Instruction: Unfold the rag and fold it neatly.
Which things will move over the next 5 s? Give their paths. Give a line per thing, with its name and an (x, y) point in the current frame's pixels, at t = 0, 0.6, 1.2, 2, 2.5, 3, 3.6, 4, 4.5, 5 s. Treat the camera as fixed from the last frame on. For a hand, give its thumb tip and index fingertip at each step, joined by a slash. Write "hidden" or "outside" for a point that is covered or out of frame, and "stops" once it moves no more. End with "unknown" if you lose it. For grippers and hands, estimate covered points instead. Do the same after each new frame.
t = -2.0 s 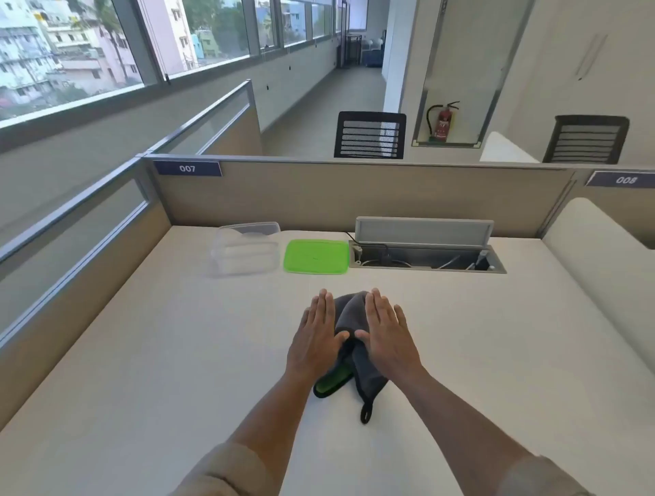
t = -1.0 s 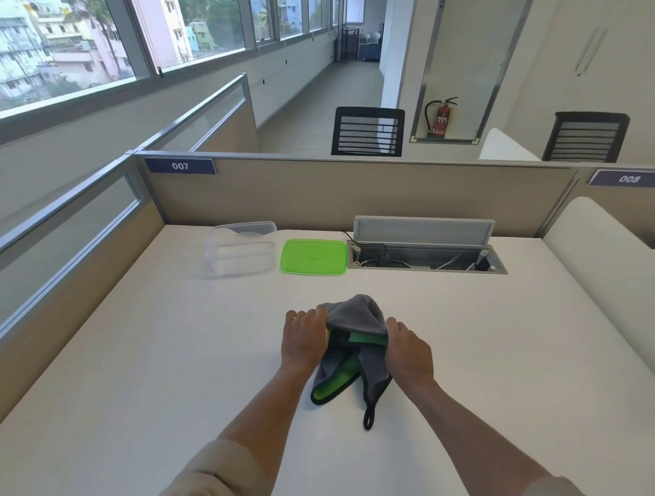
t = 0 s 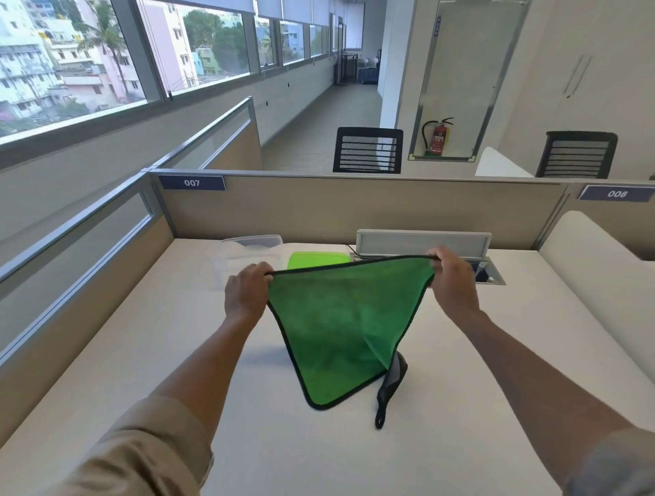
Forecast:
green and grey rag: (346, 322) (355, 262) (350, 363) (353, 347) (349, 345) (346, 348) (348, 345) (343, 341) (362, 338) (383, 341)
left hand: (266, 276)/(270, 277) (249, 221)/(248, 219) (254, 359)/(260, 354) (276, 316)/(284, 315) (282, 309)/(287, 308) (291, 317)/(280, 317) (284, 318)/(276, 320) (282, 313)/(274, 305) (324, 285)/(318, 276) (394, 299)/(386, 289)
right hand: (436, 262)/(430, 259) (470, 230)/(461, 222) (451, 382)/(440, 373) (426, 323)/(428, 322) (423, 326)/(422, 325) (347, 335)/(345, 326) (270, 390)/(270, 378) (281, 357)/(278, 346) (327, 336)/(326, 339) (404, 353)/(398, 358)

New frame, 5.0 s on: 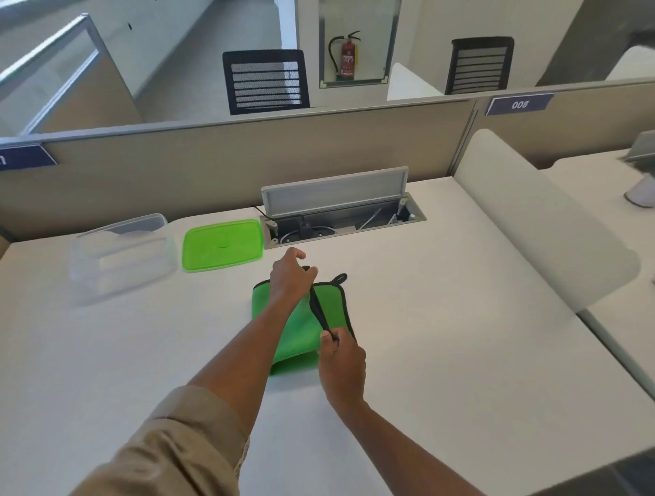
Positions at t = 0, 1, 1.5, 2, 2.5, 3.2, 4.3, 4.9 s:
green and grey rag: (305, 325) (317, 324) (313, 323) (312, 324) (311, 326) (308, 324) (307, 308) (307, 307)
left hand: (313, 268)/(303, 258) (334, 291)/(340, 284) (307, 315)/(291, 288) (307, 322)/(295, 290) (291, 382)/(288, 351) (273, 357)/(283, 345) (261, 314)/(259, 323) (265, 314)/(268, 305)
right hand: (329, 334)/(324, 341) (362, 348)/(369, 341) (327, 352)/(330, 322) (328, 356)/(331, 323) (340, 365)/(331, 350) (359, 357)/(341, 351) (338, 289)/(342, 280) (339, 286)/(340, 287)

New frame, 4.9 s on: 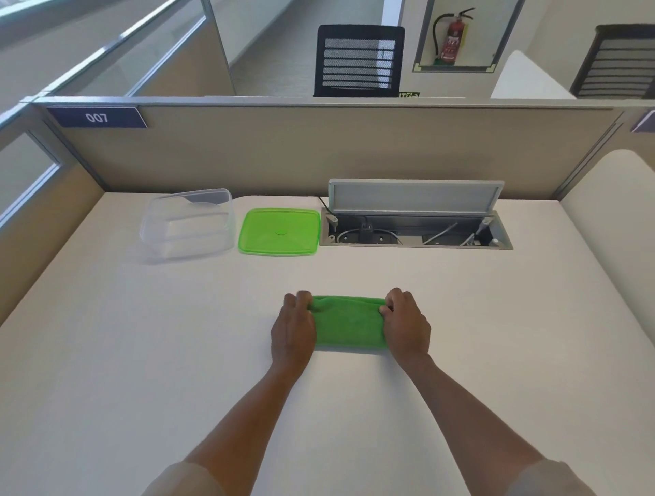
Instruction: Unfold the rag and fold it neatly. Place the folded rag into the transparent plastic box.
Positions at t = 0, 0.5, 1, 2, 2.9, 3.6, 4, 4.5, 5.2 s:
green and grey rag: (349, 322) (349, 324) (348, 326) (297, 319) (177, 210) (177, 203) (182, 217) (187, 221) (172, 218)
left hand: (304, 318)/(309, 310) (318, 312)/(297, 310) (320, 313)/(310, 322) (261, 309)/(267, 308) (149, 211)/(155, 222) (154, 203)/(143, 198) (154, 218)/(152, 206) (155, 217)/(158, 223) (204, 211)/(217, 203)
right hand: (389, 307)/(391, 310) (381, 321)/(387, 305) (380, 325)/(397, 328) (337, 312)/(347, 310) (221, 204)/(235, 197) (213, 198)/(219, 190) (224, 205)/(222, 197) (230, 213)/(229, 215) (237, 205)/(229, 201)

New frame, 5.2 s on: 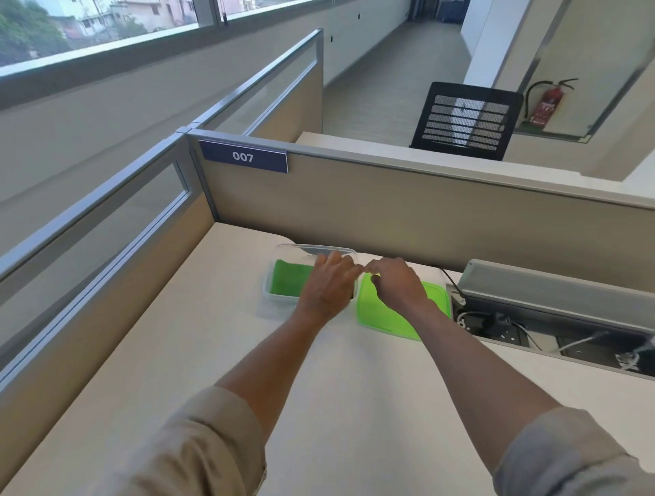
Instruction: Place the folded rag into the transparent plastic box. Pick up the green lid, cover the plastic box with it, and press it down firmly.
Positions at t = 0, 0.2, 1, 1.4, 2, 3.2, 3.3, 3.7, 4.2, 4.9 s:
green plastic lid: (402, 307) (402, 307) (403, 307) (418, 304) (416, 269) (316, 267) stops
left hand: (347, 281)/(361, 274) (372, 300)/(389, 294) (377, 323)/(382, 325) (385, 319)/(397, 320) (367, 264)/(362, 250) (279, 268)/(265, 252) (279, 270)/(265, 256) (280, 272)/(268, 261) (278, 273)/(272, 250) (284, 269)/(270, 246)
right hand: (380, 279)/(368, 271) (402, 291)/(393, 281) (462, 347)/(442, 330) (481, 341)/(466, 325) (477, 288)/(481, 277) (349, 272)/(356, 263) (348, 273)/(357, 262) (348, 275)/(359, 264) (349, 272)/(357, 253) (350, 273)/(359, 254)

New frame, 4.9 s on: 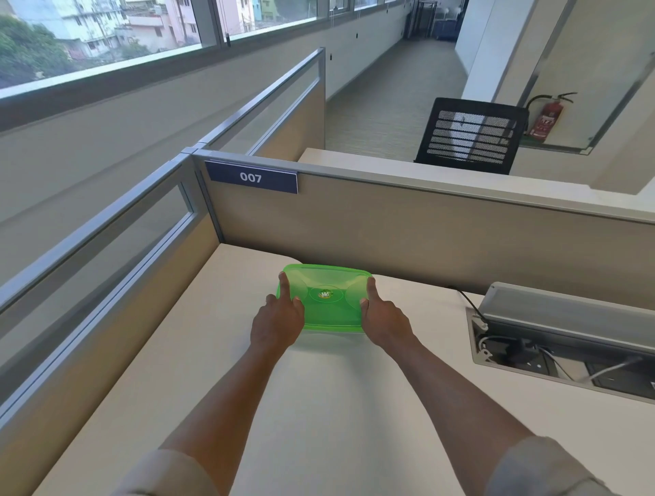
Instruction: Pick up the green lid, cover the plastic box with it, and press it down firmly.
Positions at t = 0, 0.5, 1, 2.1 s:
left hand: (294, 296)/(280, 271) (294, 297)/(278, 271) (292, 298)/(278, 271) (329, 301)/(321, 275)
right hand: (365, 299)/(373, 277) (366, 300)/(374, 278) (366, 302)/(374, 279) (343, 299)/(352, 277)

